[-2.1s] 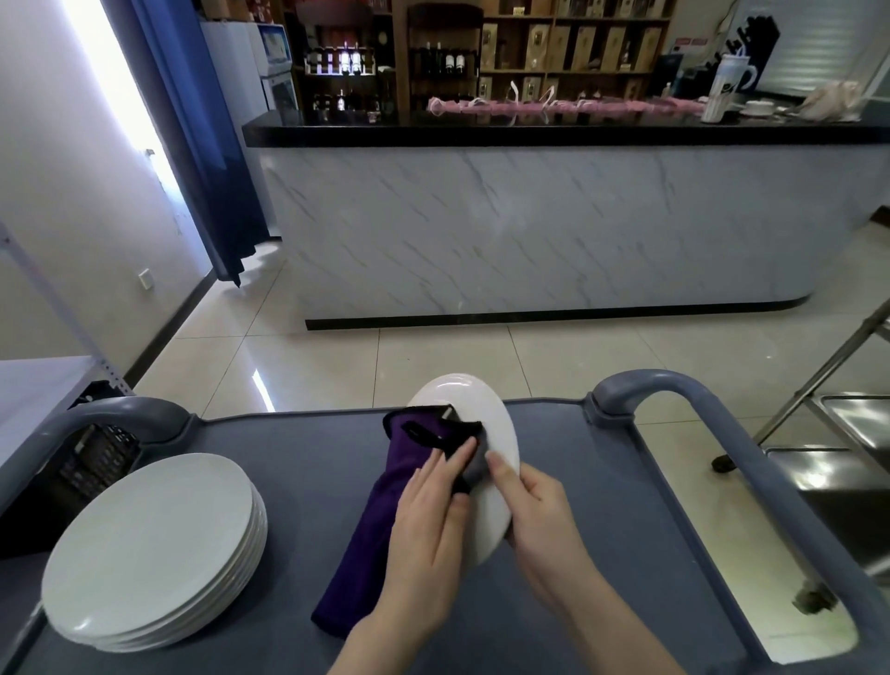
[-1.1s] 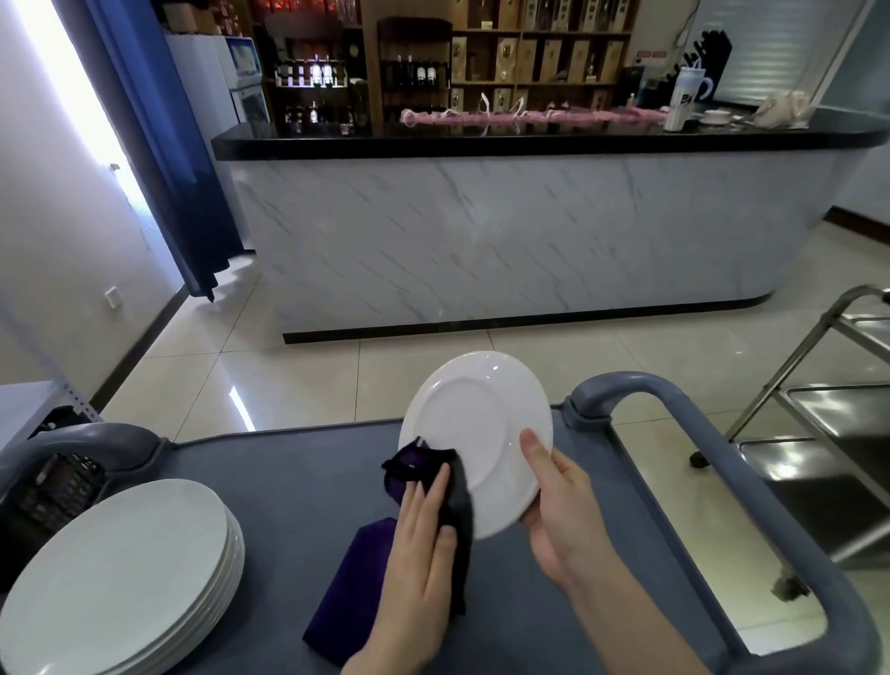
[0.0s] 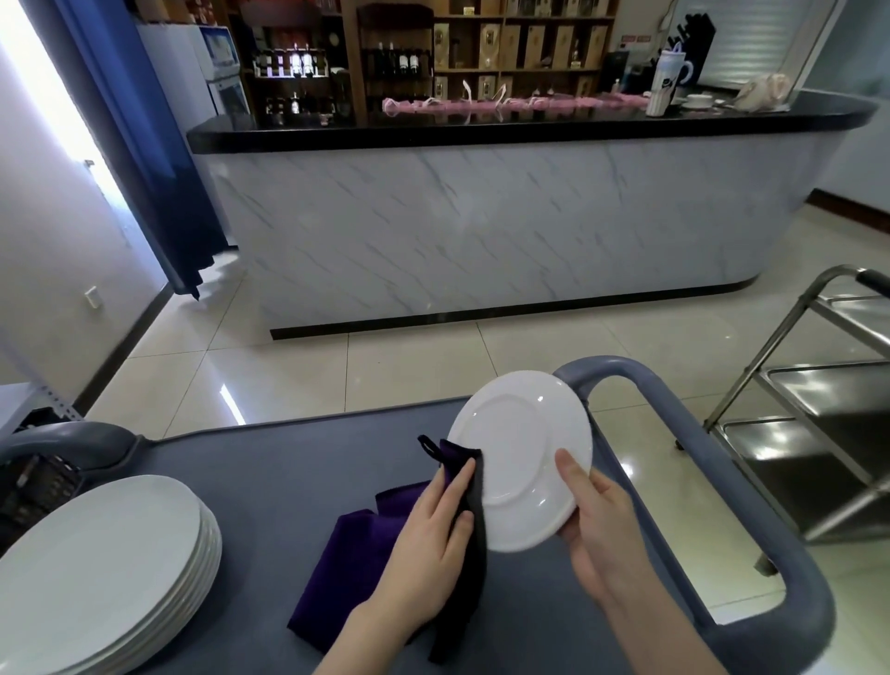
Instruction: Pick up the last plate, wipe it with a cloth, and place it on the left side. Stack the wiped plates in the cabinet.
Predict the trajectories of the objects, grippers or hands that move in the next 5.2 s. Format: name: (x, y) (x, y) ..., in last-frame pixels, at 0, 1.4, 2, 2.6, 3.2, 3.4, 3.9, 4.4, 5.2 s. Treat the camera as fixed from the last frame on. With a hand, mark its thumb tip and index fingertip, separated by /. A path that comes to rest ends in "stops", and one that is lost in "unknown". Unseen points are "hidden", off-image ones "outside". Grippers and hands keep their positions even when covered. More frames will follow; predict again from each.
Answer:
white plate: (519, 461) (271, 556) (75, 568) (84, 568) hidden hidden hidden hidden hidden
purple cloth: (385, 550) (456, 553) stops
stack of white plates: (92, 573) (92, 573) hidden hidden (67, 572) (50, 575) (40, 582) (1, 597) outside
left hand: (471, 509)/(475, 457) (174, 619)/(135, 580) outside outside (17, 596)/outside (7, 600)/outside outside outside outside
right hand: (554, 455)/(535, 452) (339, 535)/(343, 474) (153, 559)/(170, 496) (152, 564)/(181, 495) (144, 545)/(163, 520) (138, 549)/(136, 522) (125, 549)/(130, 516) (107, 569)/(127, 499) outside

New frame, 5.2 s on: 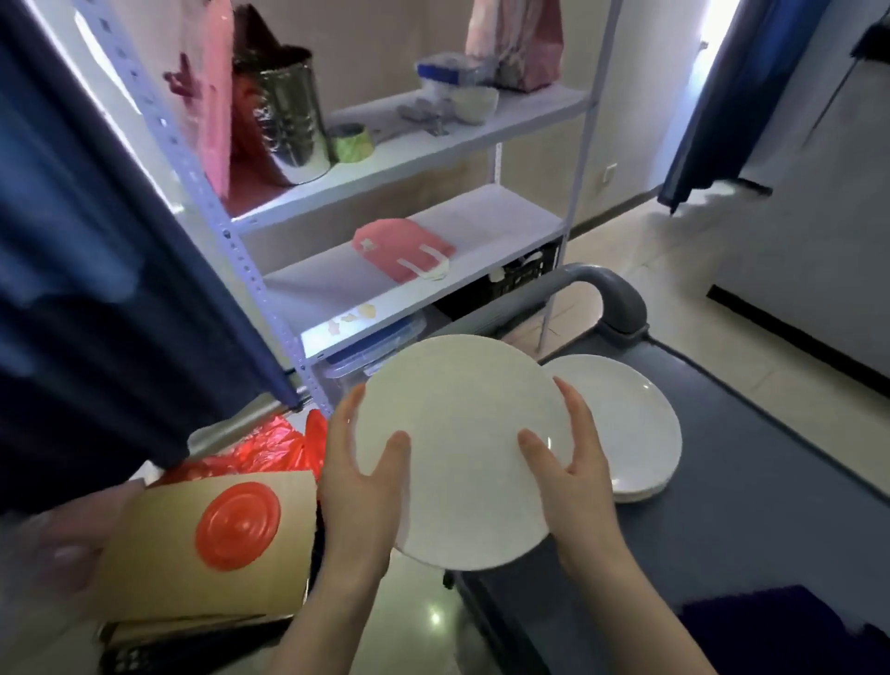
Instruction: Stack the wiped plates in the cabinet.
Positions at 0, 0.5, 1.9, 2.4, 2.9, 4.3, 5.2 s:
stack of white plates: (463, 451) outside hidden hidden hidden hidden hidden
left hand: (397, 433)/(363, 383) outside unknown
right hand: (523, 430)/(555, 375) outside unknown

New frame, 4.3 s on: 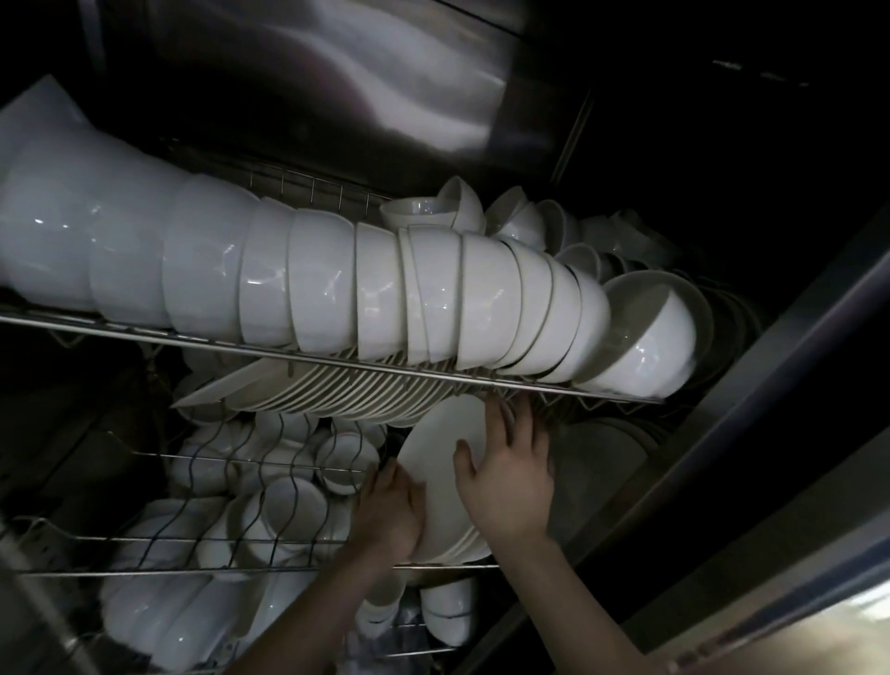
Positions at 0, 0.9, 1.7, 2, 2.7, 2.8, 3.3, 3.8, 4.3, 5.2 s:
stack of white plates: (452, 480) (473, 476) (500, 483) stops
left hand: (414, 478)/(402, 465) (441, 531)/(435, 492) (466, 643)/(459, 612) outside unknown
right hand: (459, 453)/(492, 403) (483, 496)/(504, 435) outside/(539, 627) outside unknown

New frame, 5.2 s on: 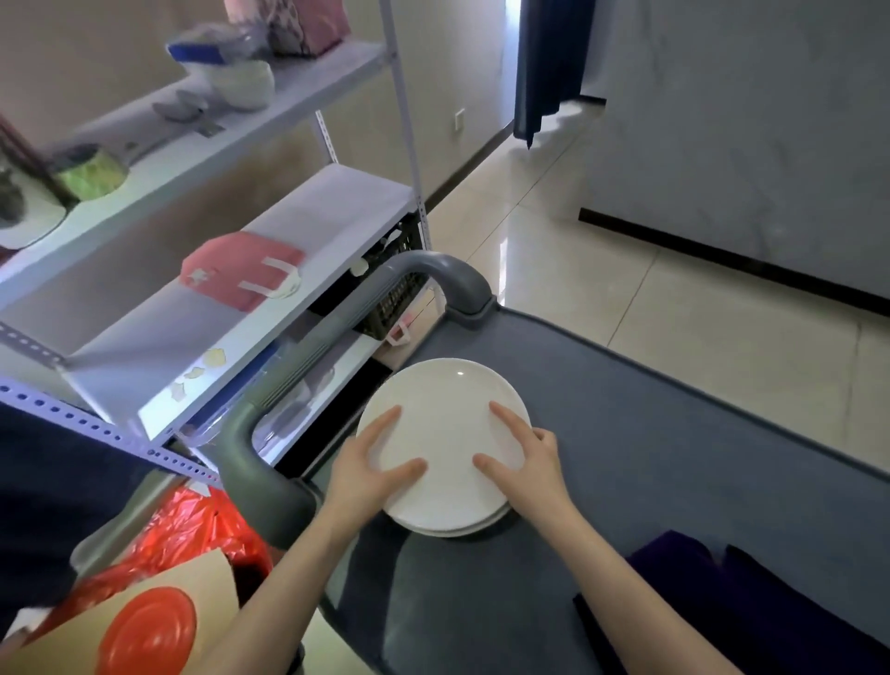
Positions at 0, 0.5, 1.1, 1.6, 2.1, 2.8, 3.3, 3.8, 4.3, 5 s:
stack of white plates: (445, 445) (216, 513) outside hidden hidden hidden hidden hidden hidden hidden
left hand: (423, 462)/(399, 409) (189, 551)/(145, 477) unknown
right hand: (477, 453)/(491, 402) (264, 506)/(262, 430) outside unknown

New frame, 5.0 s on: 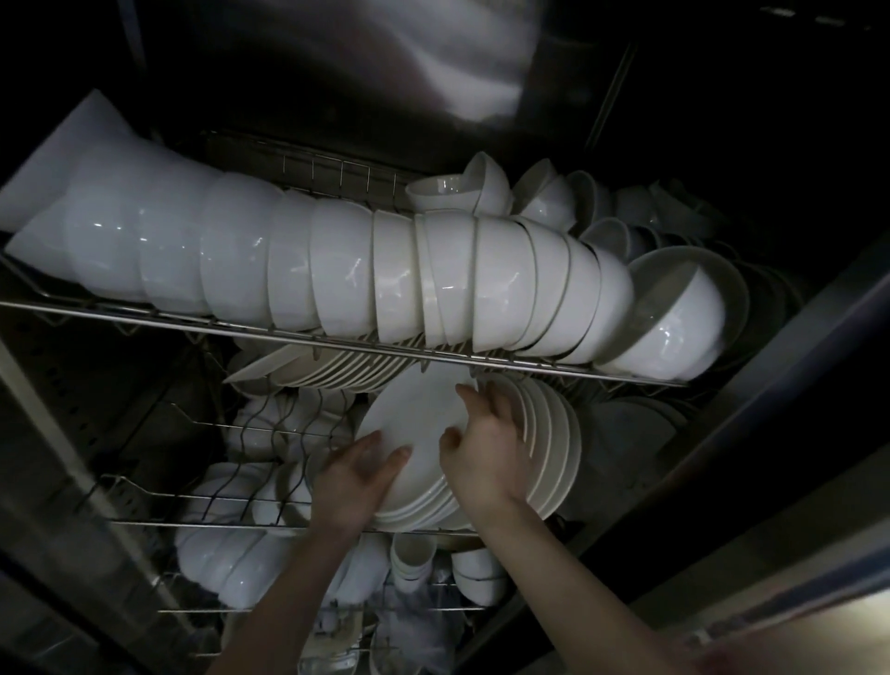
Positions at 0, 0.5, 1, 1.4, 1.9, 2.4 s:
left hand: (403, 450)/(381, 435) (428, 453)/(408, 435) (418, 456)/(396, 441) (389, 467)/(372, 431) (373, 495)/(366, 457) (355, 492)/(357, 465)
right hand: (454, 425)/(458, 378) (469, 420)/(463, 365) (451, 444)/(479, 375) (428, 445)/(473, 389) (428, 440)/(472, 394) (433, 460)/(466, 410)

